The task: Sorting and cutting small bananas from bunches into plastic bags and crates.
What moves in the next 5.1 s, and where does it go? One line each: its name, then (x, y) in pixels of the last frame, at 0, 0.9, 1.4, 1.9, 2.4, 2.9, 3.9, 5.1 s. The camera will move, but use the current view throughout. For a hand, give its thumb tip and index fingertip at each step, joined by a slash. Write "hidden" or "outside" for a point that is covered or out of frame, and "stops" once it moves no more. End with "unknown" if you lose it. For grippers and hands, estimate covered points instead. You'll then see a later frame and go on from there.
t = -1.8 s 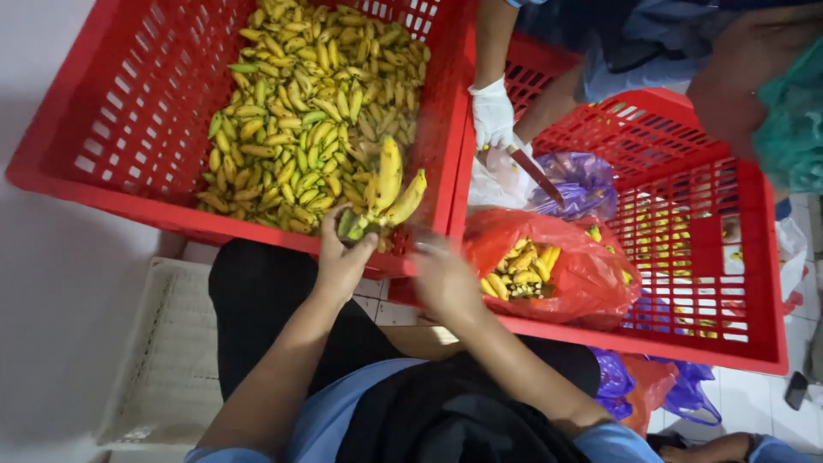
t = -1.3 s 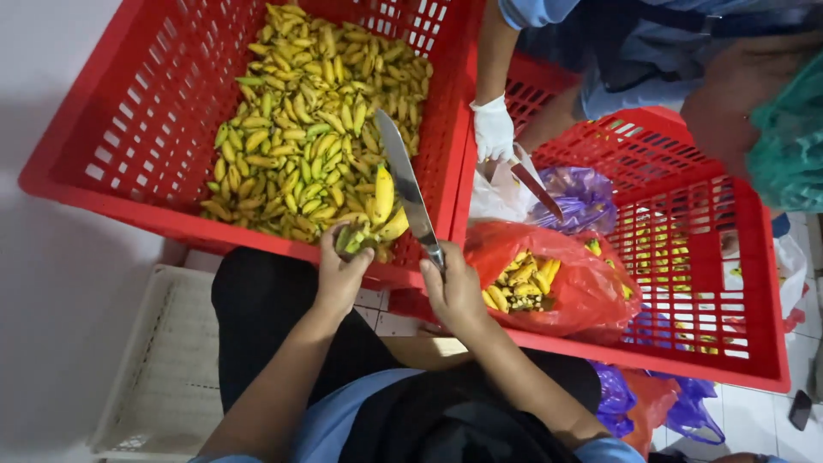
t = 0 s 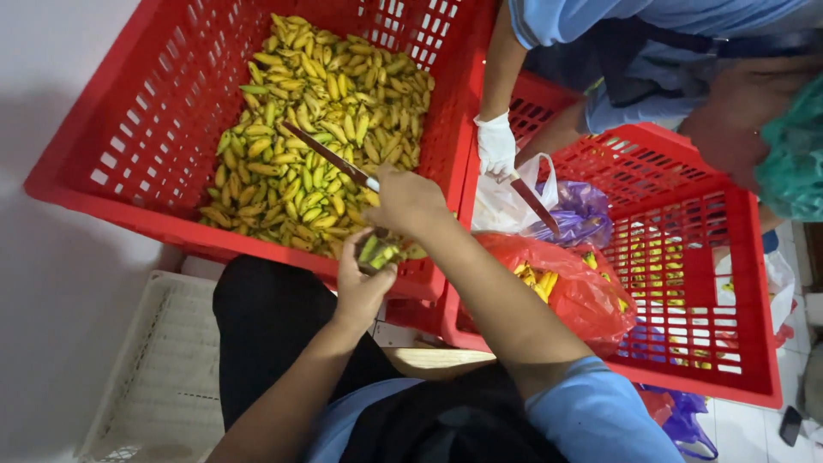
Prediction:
large steel knife with dark handle: (342, 163) (411, 202) (525, 145) (400, 236) (400, 254) (380, 275) (356, 277) (657, 319)
small banana bunch with green stalk: (382, 247) (375, 221) (349, 222) (376, 229) (388, 234) (373, 257) (357, 267) (527, 308)
small yellow banana piece: hidden (385, 228) (443, 201) hidden hidden hidden hidden hidden
left hand: (395, 270)/(368, 229) (385, 242)/(353, 230) (352, 236)/(324, 226) (378, 266)/(351, 229) (378, 276)/(355, 232) (364, 287)/(340, 271) (348, 285)/(343, 283) (532, 294)/(516, 288)
right hand: (365, 213)/(388, 189) (373, 238)/(413, 226) (432, 205)/(478, 186) (415, 287)/(424, 280) (433, 308)/(441, 296) (409, 318)/(428, 308) (406, 320)/(406, 292) (652, 351)/(661, 351)

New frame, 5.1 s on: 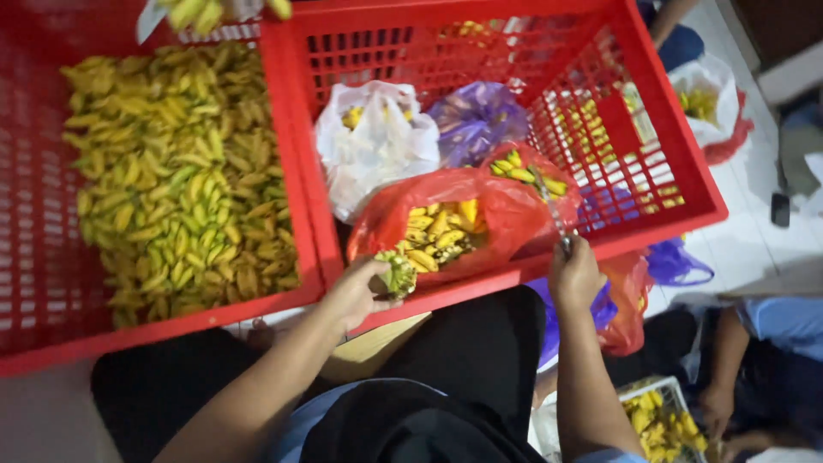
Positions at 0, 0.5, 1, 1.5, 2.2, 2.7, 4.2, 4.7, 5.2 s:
large steel knife with dark handle: (553, 212) (541, 174) (535, 183) (534, 183) (534, 178) (545, 187) (241, 339) (232, 328) (189, 320)
small yellow banana bunch with brown stalk: hidden hidden hidden hidden hidden (422, 235) (238, 318) (233, 313) (231, 312)
left hand: (391, 260)/(381, 257) (431, 237)/(423, 235) (465, 268)/(469, 252) (491, 256)/(506, 237) (478, 227)/(476, 226) (400, 237)/(414, 214) (225, 347)/(221, 342) (226, 344)/(220, 340) (231, 332)/(219, 337)
right hand: (558, 245)/(568, 241) (555, 213)/(566, 205) (555, 216)/(567, 205) (559, 217)/(568, 206) (555, 215)/(564, 207) (562, 218)/(570, 214) (293, 356)/(302, 340) (286, 339)/(296, 325) (254, 326)/(261, 317)

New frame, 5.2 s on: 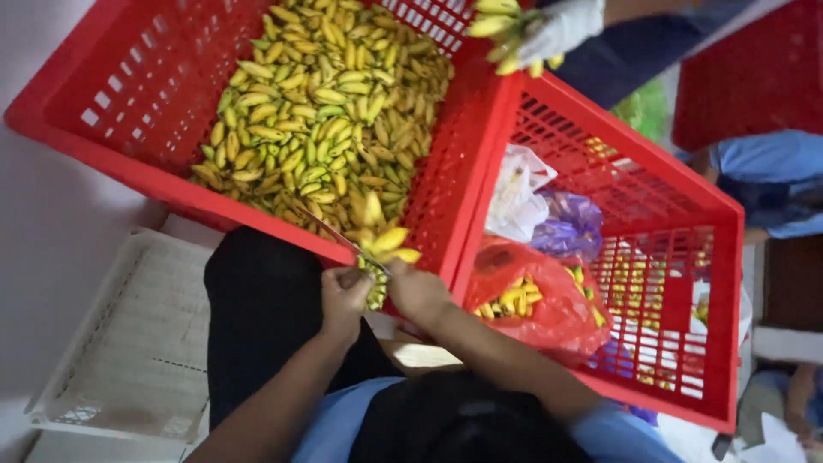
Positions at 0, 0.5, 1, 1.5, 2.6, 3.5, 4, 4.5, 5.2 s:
large steel knife with dark handle: (347, 243) (610, 259) (657, 330) (663, 320) (655, 310) (651, 317) (637, 320) (635, 323) (642, 322)
small yellow banana bunch with brown stalk: (377, 257) (384, 297) (514, 320) hidden hidden hidden (520, 305) stops
handful of yellow bananas: hidden hidden hidden hidden hidden (613, 302) (541, 281) (483, 242) hidden
large red plastic bag: (530, 298) (530, 298) (530, 298) (530, 298) (530, 298) (530, 298) (530, 298) (530, 298) (573, 309)
left hand: (371, 274)/(350, 270) (396, 290)/(385, 277) (543, 323)/(530, 301) (502, 315)/(503, 301) (535, 314)/(539, 318) (605, 300)/(616, 295) (550, 266)/(545, 256) (485, 213)/(481, 223) (553, 332)/(549, 324)
right hand: (394, 281)/(399, 277) (585, 310)/(591, 312) (657, 367)/(667, 368) (663, 357)/(677, 354) (661, 349)/(673, 347) (651, 358)/(663, 357) (639, 355)/(646, 359) (640, 360)/(647, 362) (645, 363)/(656, 363)

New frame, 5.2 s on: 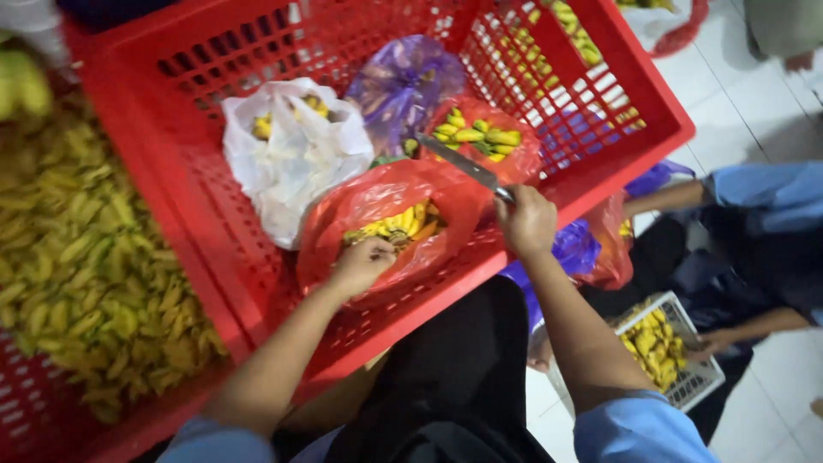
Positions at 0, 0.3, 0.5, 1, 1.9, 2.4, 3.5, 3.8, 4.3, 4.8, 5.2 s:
large steel knife with dark handle: (465, 167) (460, 168) (457, 168) (457, 169) (458, 167) (460, 168) (464, 165) (466, 161) (478, 157) (464, 160) (373, 246)
large fan-shaped bunch of spotted bananas: hidden (404, 207) (404, 207) (404, 207) (404, 207) (404, 207) (395, 210) (415, 209) (405, 270) (173, 355) (34, 450)
large red plastic bag: (390, 225) (389, 234) (371, 235) (389, 229) stops
left hand: (395, 261)/(392, 250) (353, 199)/(343, 197) (327, 205)/(315, 196) (362, 220)/(361, 197) (323, 260)/(314, 258) (341, 247)/(319, 240) (378, 247)/(350, 240) (390, 235)/(361, 219) (374, 264)/(351, 249) (197, 284)/(210, 273) (142, 365)/(147, 343)
right hand: (498, 203)/(507, 193) (492, 204)/(502, 191) (489, 201)/(499, 188) (488, 201)/(497, 188) (490, 198)/(499, 186) (491, 201)/(501, 188) (495, 196)/(507, 186) (498, 193)/(508, 183) (504, 194)/(515, 186) (489, 203)/(501, 194) (377, 272)/(386, 260)

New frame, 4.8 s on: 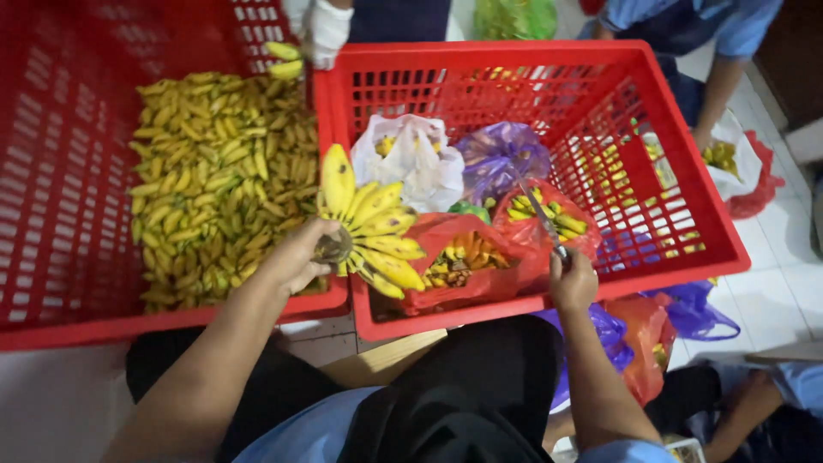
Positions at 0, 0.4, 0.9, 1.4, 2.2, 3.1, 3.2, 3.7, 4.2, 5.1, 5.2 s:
large steel knife with dark handle: (540, 216) (453, 254) (370, 198) (376, 213) (470, 198) (326, 300) (387, 298) (497, 204) (390, 209) (450, 181) (451, 171)
large fan-shaped bunch of spotted bananas: (364, 229) (271, 259) (303, 278) (317, 272) (322, 273) (306, 274) (307, 275) (324, 277) (336, 280) (331, 270) (327, 272)
single spotted banana: hidden hidden (346, 276) (358, 282) (448, 255) hidden hidden hidden hidden hidden hidden
single yellow banana: hidden hidden hidden hidden (367, 288) (336, 309) (344, 296) hidden hidden hidden hidden
left hand: (341, 221)/(334, 226) (264, 273)/(260, 267) (306, 314)/(300, 287) (318, 310)/(309, 284) (321, 306)/(305, 282) (328, 310)/(318, 295) (329, 312)/(317, 293) (311, 314)/(310, 286) (317, 319)/(321, 285) (332, 309)/(327, 286) (333, 309)/(326, 291)
right hand: (552, 256)/(565, 252) (450, 277)/(459, 271) (345, 265)/(351, 256) (333, 295)/(362, 269) (437, 258)/(460, 246) (315, 322)/(342, 301) (348, 311)/(371, 303) (455, 253)/(465, 250) (382, 287)/(392, 268) (419, 248)/(428, 237) (418, 244)/(426, 233)

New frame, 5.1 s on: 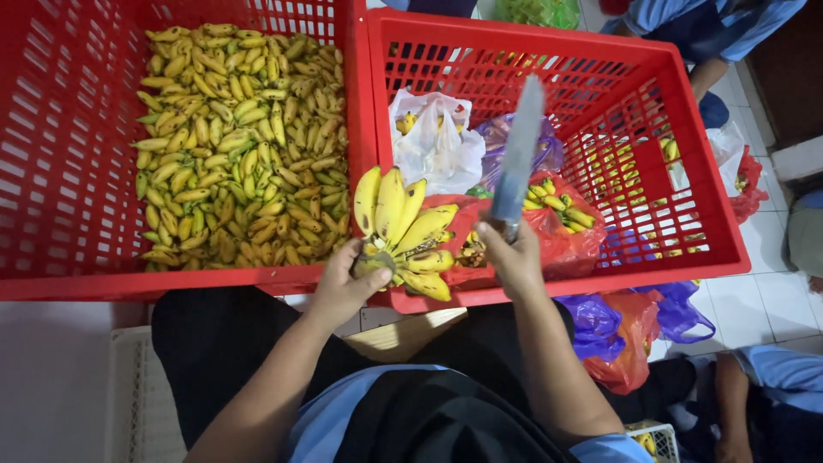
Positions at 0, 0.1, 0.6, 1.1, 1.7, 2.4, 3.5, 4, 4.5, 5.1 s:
large steel knife with dark handle: (517, 162) (526, 151) (307, 137) (343, 121) (488, 120) (486, 176) (548, 258) (557, 189) (603, 206) (620, 183)
large fan-shaped bunch of spotted bananas: (401, 237) (400, 237) (368, 237) (320, 219) (328, 229) (234, 179) (424, 230) (515, 218) (549, 226) (563, 219)
left hand: (391, 277)/(382, 255) (394, 276)/(383, 259) (372, 275)/(360, 267) (343, 271)/(313, 252) (276, 254)/(283, 242) (183, 206)/(225, 182) (391, 225)/(381, 233) (529, 228)/(492, 219) (607, 178)/(536, 223) (586, 161)/(546, 220)
right hand: (478, 226)/(484, 216) (481, 221)/(488, 211) (368, 195)/(373, 173) (344, 209)/(359, 201) (449, 197)/(446, 191) (456, 238)/(459, 230) (543, 280)/(551, 269) (504, 242)/(530, 222) (528, 239)/(559, 223) (547, 230)/(594, 213)

